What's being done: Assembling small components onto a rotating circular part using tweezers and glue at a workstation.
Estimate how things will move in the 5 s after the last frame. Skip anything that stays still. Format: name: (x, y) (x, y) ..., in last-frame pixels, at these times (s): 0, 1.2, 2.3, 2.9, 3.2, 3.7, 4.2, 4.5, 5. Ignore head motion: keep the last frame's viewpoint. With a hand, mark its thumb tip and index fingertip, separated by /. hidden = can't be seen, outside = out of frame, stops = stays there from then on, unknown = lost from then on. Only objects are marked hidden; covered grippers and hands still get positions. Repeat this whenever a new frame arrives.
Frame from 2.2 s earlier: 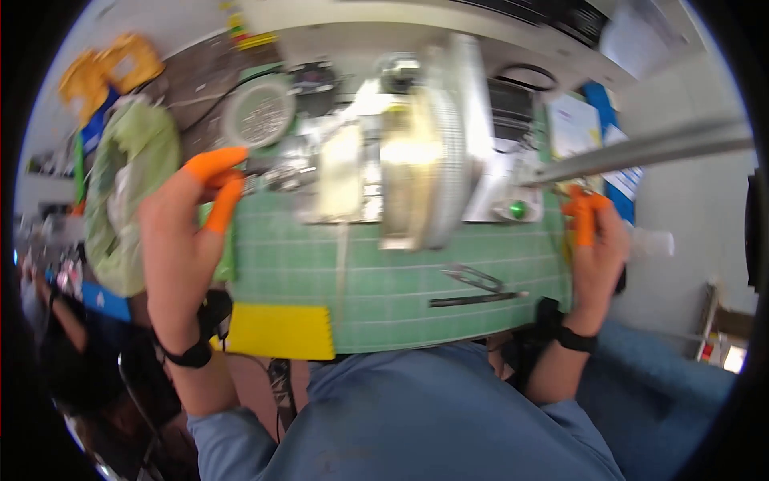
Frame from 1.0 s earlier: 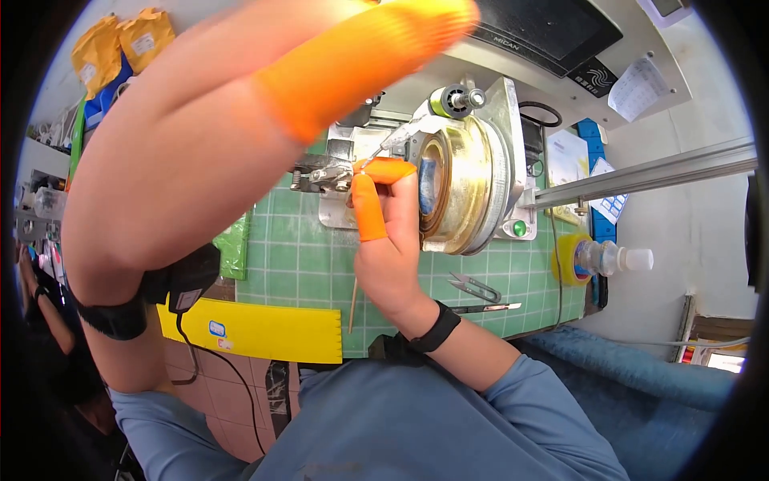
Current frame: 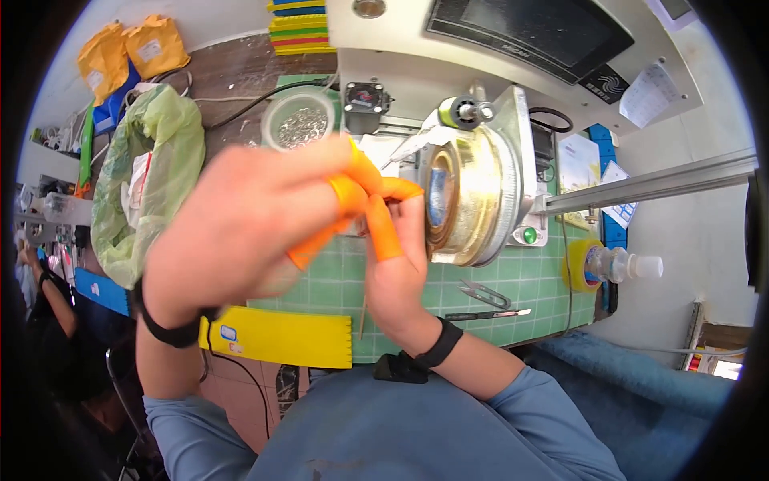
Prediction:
left hand: (339, 218)/(345, 206) (350, 298)/(360, 286) (366, 312)/(366, 303) (366, 309)/(365, 301) (372, 303)/(368, 296) (378, 305)/(376, 301) (263, 181)/(277, 165) (284, 151)/(293, 137) (272, 164)/(281, 151)
right hand: (376, 202)/(373, 177) (366, 268)/(358, 253) (424, 314)/(417, 270) (412, 319)/(407, 275) (399, 324)/(405, 264) (537, 256)/(550, 219) (578, 264)/(556, 253) (570, 268)/(549, 259) (561, 266)/(542, 258)

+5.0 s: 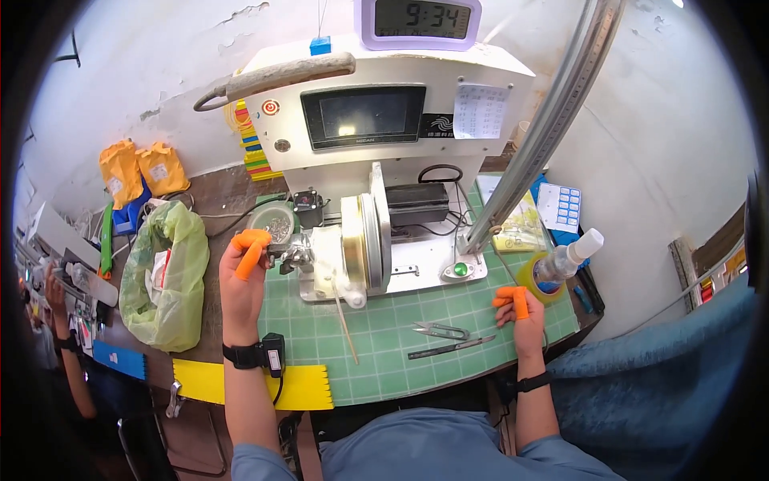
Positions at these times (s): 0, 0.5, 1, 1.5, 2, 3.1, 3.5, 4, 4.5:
left hand: (255, 248)/(260, 239) (257, 243)/(262, 231) (258, 246)/(264, 232) (251, 248)/(257, 234) (248, 248)/(252, 234) (252, 249)/(256, 234) (266, 240)/(271, 225) (264, 244)/(269, 230) (262, 246)/(267, 236)

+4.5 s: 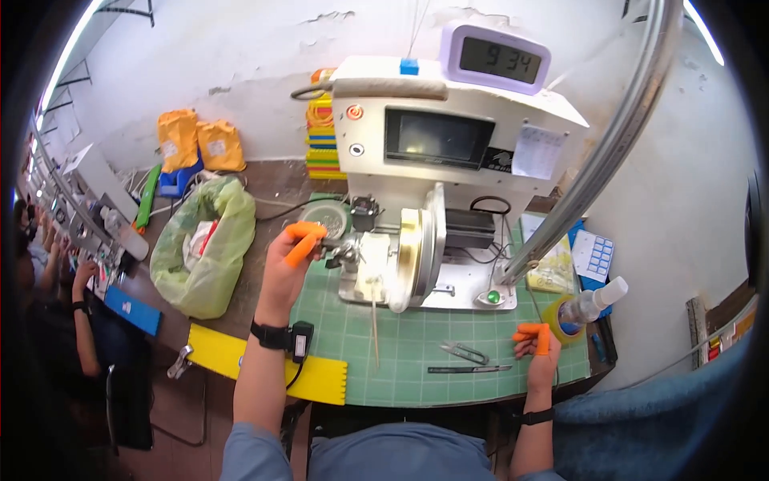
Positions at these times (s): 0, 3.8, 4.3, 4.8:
left hand: (310, 241)/(316, 233) (330, 234)/(336, 228) (321, 237)/(327, 229) (321, 244)/(324, 234)

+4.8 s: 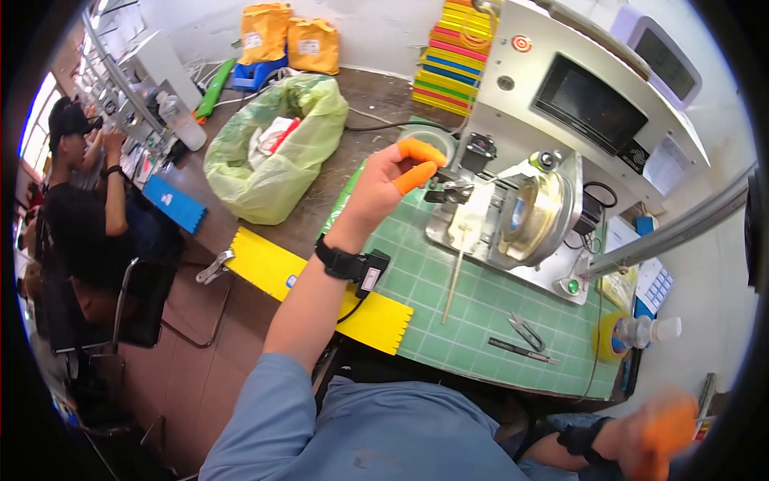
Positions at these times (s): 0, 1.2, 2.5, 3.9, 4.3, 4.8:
metal thread snips: (527, 333) (470, 321) (478, 206) (530, 323) (534, 338) (534, 338)
left hand: (434, 171)/(441, 162) (461, 194)/(458, 189) (464, 191)/(465, 187) (336, 175)/(351, 163) (372, 162)/(384, 144) (446, 199)/(455, 186)

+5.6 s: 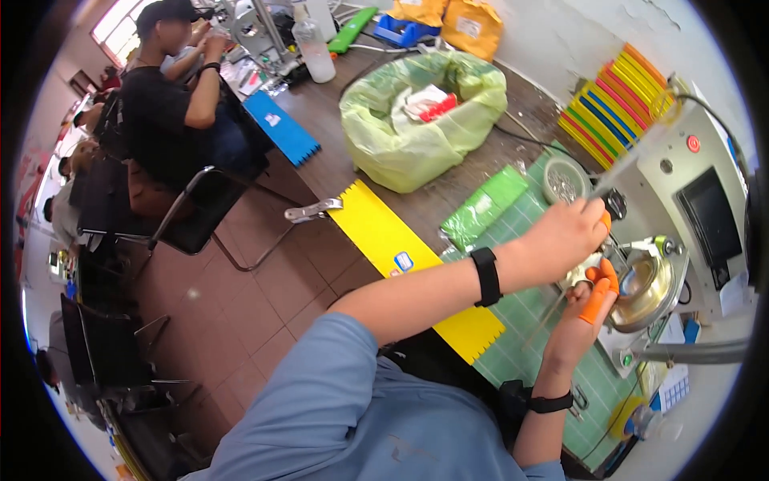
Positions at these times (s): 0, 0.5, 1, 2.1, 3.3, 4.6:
small white glue bottle: (669, 432) (669, 432) (669, 432) (669, 432) (669, 432) (690, 282)
left hand: (578, 244)/(589, 231) (579, 221)/(586, 213) (576, 226)/(588, 220) (587, 245)/(597, 232) (589, 250)/(597, 245) (596, 270)/(604, 256)
right hand: (603, 280)/(600, 259) (606, 245)/(608, 230) (615, 255)/(610, 238) (594, 251)/(591, 243) (666, 451)/(675, 446) (713, 296)/(702, 261)

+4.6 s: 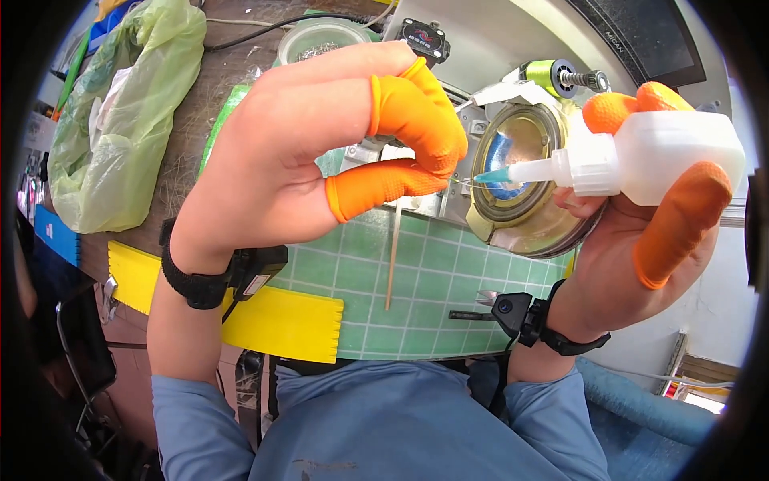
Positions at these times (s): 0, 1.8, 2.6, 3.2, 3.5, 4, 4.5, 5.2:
slim black craft knife: (478, 316) (478, 316) (478, 316) (478, 316) (478, 316) (475, 318) (591, 394) (629, 215)
small white glue bottle: (655, 159) hidden (651, 288) (644, 281) (650, 292) (650, 292) (650, 292) hidden
left hand: (426, 188)/(426, 159) (414, 175)/(416, 151) (356, 152)/(343, 138) (370, 143)/(362, 127) (395, 183)/(402, 158) (407, 177)/(412, 154) (416, 181)/(406, 168) (423, 185)/(413, 164)

